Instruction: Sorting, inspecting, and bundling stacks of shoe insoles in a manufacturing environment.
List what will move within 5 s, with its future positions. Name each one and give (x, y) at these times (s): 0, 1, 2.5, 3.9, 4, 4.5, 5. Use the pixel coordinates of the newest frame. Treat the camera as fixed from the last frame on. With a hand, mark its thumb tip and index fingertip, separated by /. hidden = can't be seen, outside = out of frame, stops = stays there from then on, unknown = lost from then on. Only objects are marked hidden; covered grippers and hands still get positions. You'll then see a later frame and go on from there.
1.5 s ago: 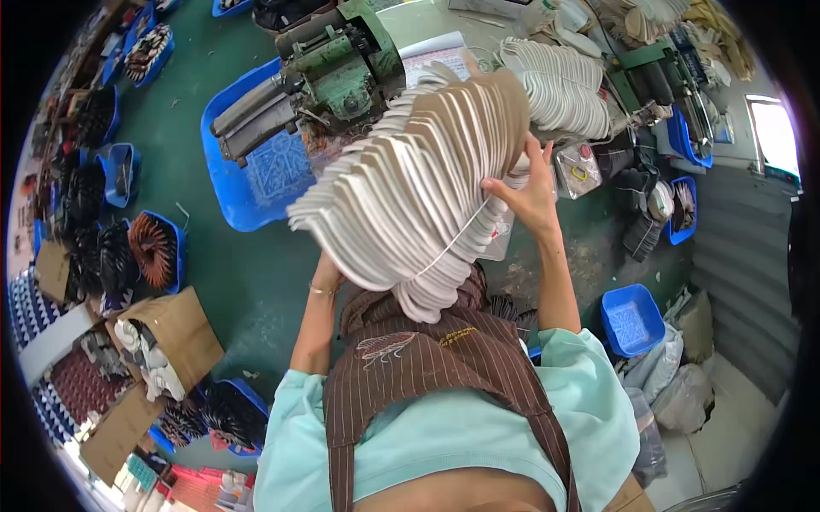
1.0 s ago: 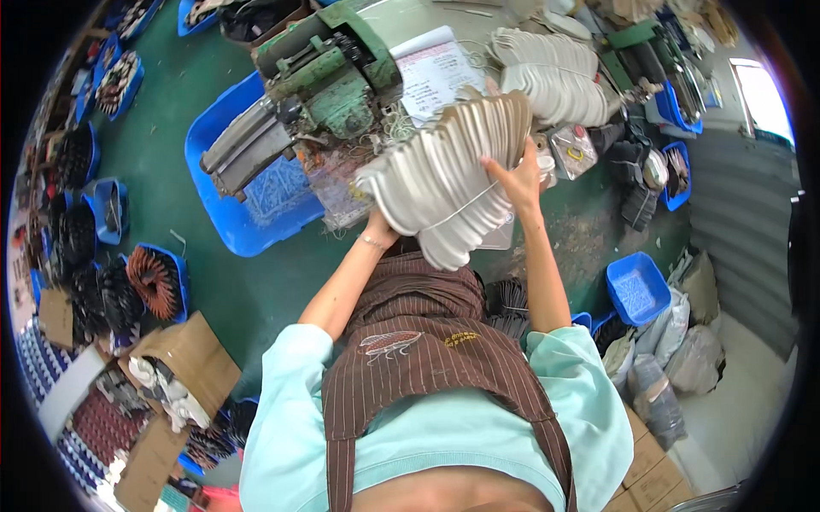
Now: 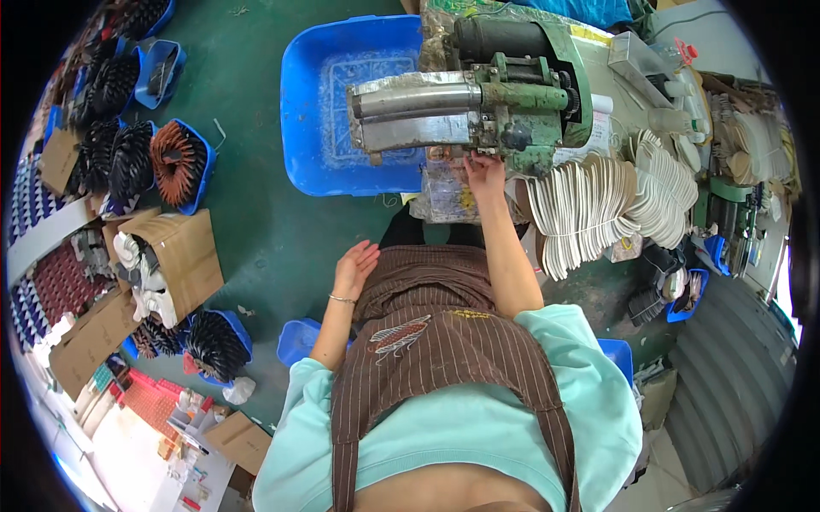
clear plastic bottle with red cap: (674, 60) (674, 60) (674, 60) (687, 143) (659, 184) (604, 201) (635, 206)
left hand: (358, 247)/(367, 241) (373, 180)/(383, 173) (394, 199)/(399, 191) (532, 156)/(540, 151) (529, 148)/(531, 151) (536, 109)/(543, 101) (546, 108)/(549, 97)
right hand: (474, 158)/(488, 150) (527, 164)/(536, 153) (527, 176)/(534, 166) (684, 148)/(708, 118) (659, 195)/(673, 151) (600, 216)/(603, 176) (604, 191)/(599, 167)

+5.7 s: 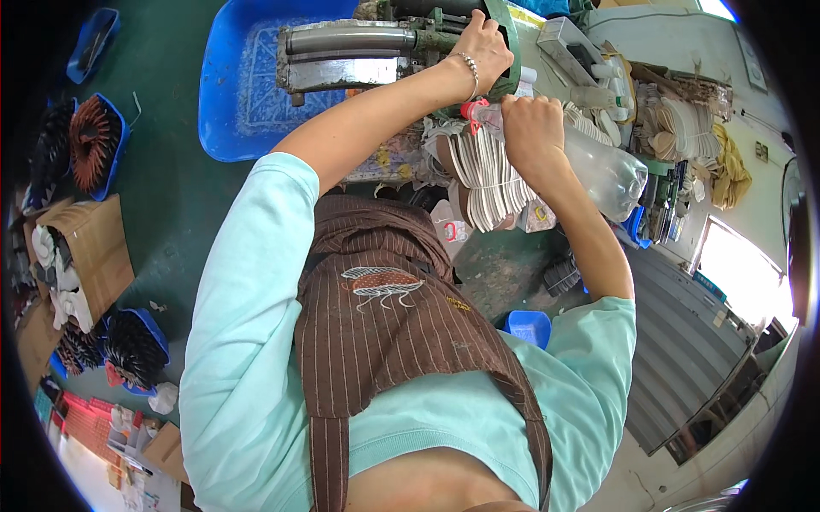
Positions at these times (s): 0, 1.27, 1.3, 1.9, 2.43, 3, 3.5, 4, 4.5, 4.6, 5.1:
string-tied bundle of insoles: (487, 177) (487, 177) (487, 177) (487, 177) (487, 177) (491, 162) (497, 161) stops
clear plastic bottle with red cap: (570, 154) (612, 116) (618, 112) hidden hidden hidden hidden hidden hidden hidden hidden
loose stack of tan insoles: hidden hidden hidden hidden hidden (520, 137) (515, 137) (523, 147) (606, 178) (602, 187) (568, 170)
left hand: (482, 65)/(490, 57) (443, 123)/(450, 106) (442, 135)/(449, 115) (500, 175)/(509, 144) (510, 154)/(512, 124) (480, 150)/(483, 124) (481, 161)/(482, 132) (520, 168)/(523, 145) (514, 165)/(520, 147) (558, 145)/(548, 121) (564, 245)/(527, 109)
right hand: (518, 123)/(517, 115) (598, 116)/(614, 103) (609, 108)/(622, 99) (573, 50)/(598, 60) (507, 169)/(552, 151) (499, 170)/(547, 145) (489, 166)/(540, 137) (519, 183)/(556, 148) (628, 203)/(612, 182) (626, 231)/(617, 189) (583, 236)/(566, 194)

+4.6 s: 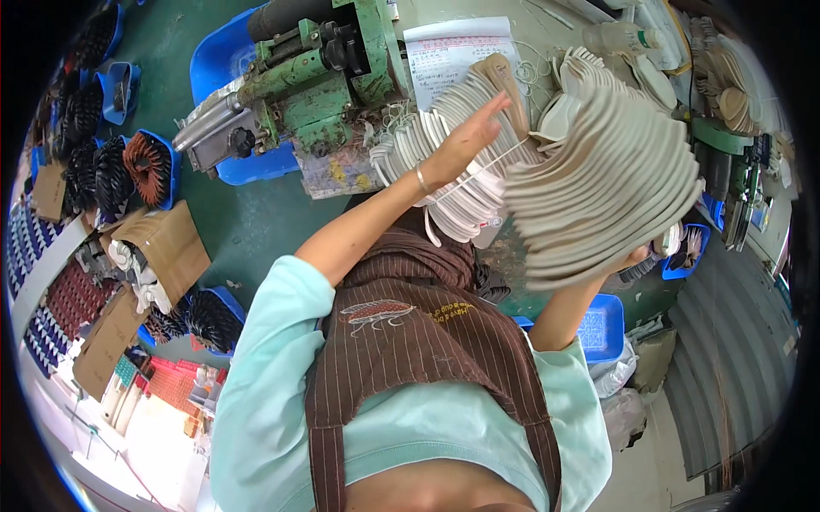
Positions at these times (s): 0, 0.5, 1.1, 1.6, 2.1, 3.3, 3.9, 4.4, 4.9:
loose stack of tan insoles: (602, 189) (427, 208) (179, 222) (182, 193) (156, 196) (177, 202) (171, 204) (180, 211) (186, 204)
tan insole: hidden hidden hidden (191, 206) (262, 181) hidden hidden hidden hidden
tan insole: hidden hidden hidden hidden hidden (192, 194) (265, 157) (211, 93) hidden
tan insole: hidden hidden hidden hidden hidden hidden hidden (228, 155) (192, 135)
left hand: (504, 134)/(505, 93) (409, 324)/(332, 140) (203, 281)/(174, 202) (197, 232)/(177, 195) (146, 217)/(153, 187) (189, 222)/(169, 193) (169, 215)/(166, 190) (158, 225)/(179, 194) (176, 226)/(177, 184)
right hand: (638, 266)/(631, 191) (450, 314)/(484, 224) (199, 282)/(204, 234) (195, 244)/(203, 212) (268, 204)/(271, 194) (195, 233)/(197, 186) (270, 181)/(274, 169) (254, 166)/(256, 155) (195, 204)/(215, 171)

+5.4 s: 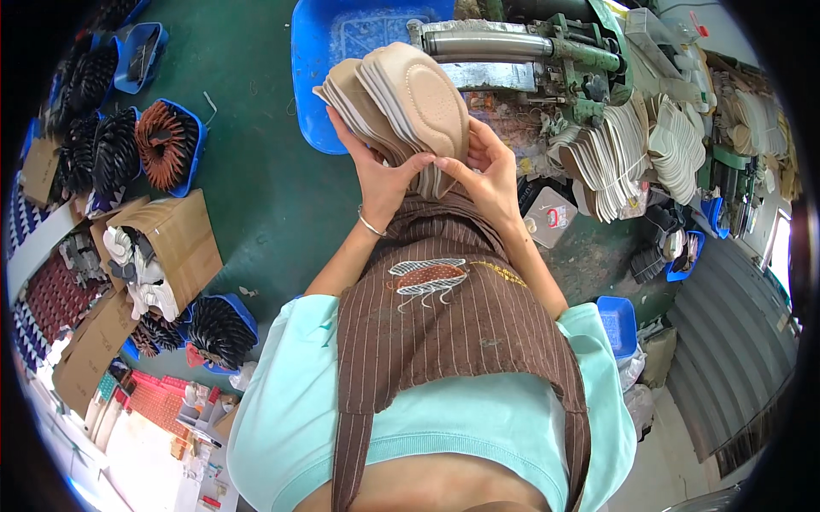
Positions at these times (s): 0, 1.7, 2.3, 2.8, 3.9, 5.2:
loose stack of tan insoles: (397, 115) (406, 121) (385, 121) (382, 126) (375, 139) (342, 237)
tan insole: hidden hidden (462, 108) (480, 104) hidden hidden
left hand: (434, 156)/(331, 109) (415, 142)/(393, 111) (435, 147)/(399, 113) (436, 144)/(383, 115) (350, 142)/(402, 115) (329, 254)/(359, 224)
right hand: (439, 161)/(454, 118) (422, 165)/(450, 122) (454, 162)/(478, 122) (465, 153)/(484, 130) (502, 115)/(502, 111) (431, 98)/(430, 92)

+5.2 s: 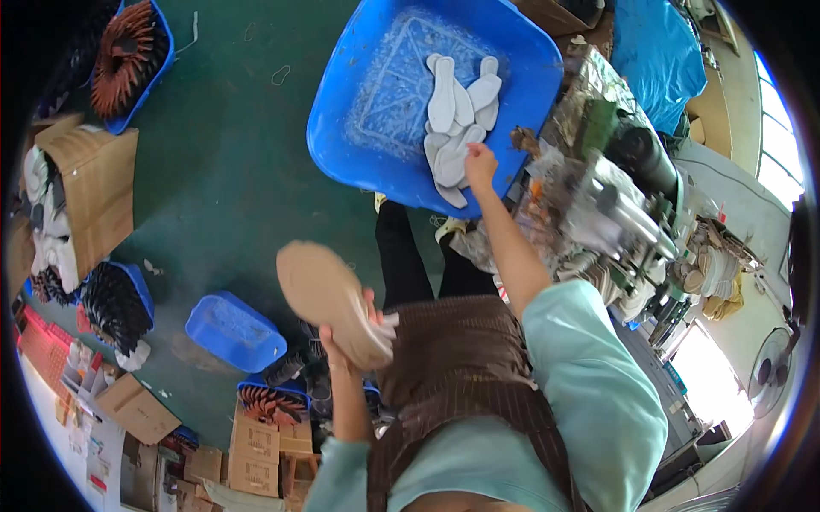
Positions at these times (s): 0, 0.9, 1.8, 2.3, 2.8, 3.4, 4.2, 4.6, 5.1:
loose stack of tan insoles: (333, 305) (327, 301) (549, 308) (537, 293) (513, 283) (523, 296) (508, 261) (512, 275) (518, 267)
tan insole with white underside: (457, 156) (438, 153) (579, 256) hidden hidden hidden hidden hidden hidden
tan insole: hidden hidden hidden hidden (578, 276) (576, 238) hidden hidden hidden
tan insole: hidden hidden hidden hidden hidden hidden (578, 277) (600, 249) (604, 233)
left hand: (317, 328)/(353, 290) (328, 338)/(338, 257) (553, 348)/(554, 273) (539, 340)/(531, 277) (537, 329)/(538, 287) (532, 327)/(541, 280) (535, 305)/(537, 269) (524, 301)/(528, 258) (535, 307)/(536, 264)
right hand: (467, 154)/(467, 147) (458, 170)/(453, 167) (585, 260)/(571, 249) (545, 343)/(572, 298) (545, 317)/(602, 284) (560, 265)/(566, 256) (554, 300)/(567, 274) (584, 257)/(588, 249) (547, 290)/(542, 277)

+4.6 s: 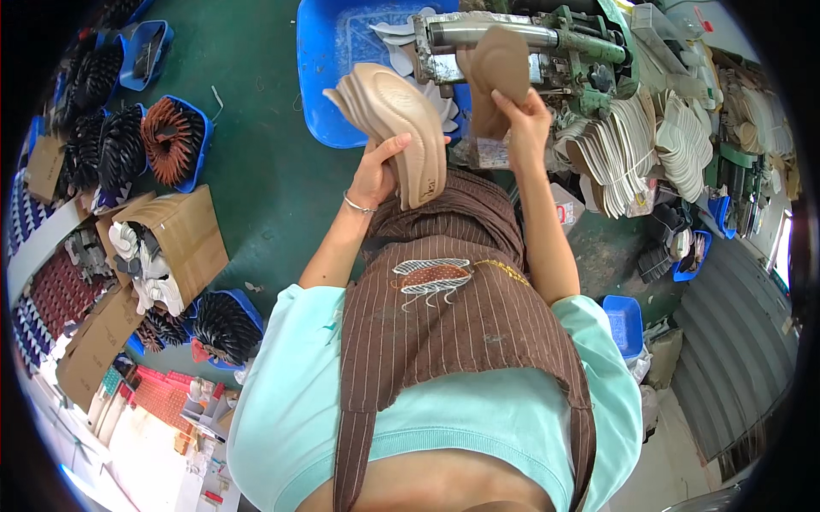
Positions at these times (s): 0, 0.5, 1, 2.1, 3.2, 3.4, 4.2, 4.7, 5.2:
loose stack of tan insoles: (395, 128) (404, 122) (404, 118) (407, 117) (392, 115) (398, 112) (420, 118) hidden hidden
tan insole: (497, 79) (476, 63) hidden hidden hidden hidden hidden hidden hidden
left hand: (404, 138)/(420, 116) (437, 145)/(426, 116) (439, 143)/(426, 117) (428, 136)/(426, 116) (393, 106)/(410, 100) (399, 108)/(411, 105) (432, 115)/(432, 119) (397, 109)/(404, 111) (479, 163)/(476, 150)
right hand: (495, 96)/(502, 90) (452, 132)/(453, 127) (444, 146)/(448, 131) (456, 126)/(455, 122) (476, 98)/(475, 99) (439, 134)/(438, 132) (442, 141)/(440, 143) (481, 88)/(483, 90) (581, 190)/(628, 155)

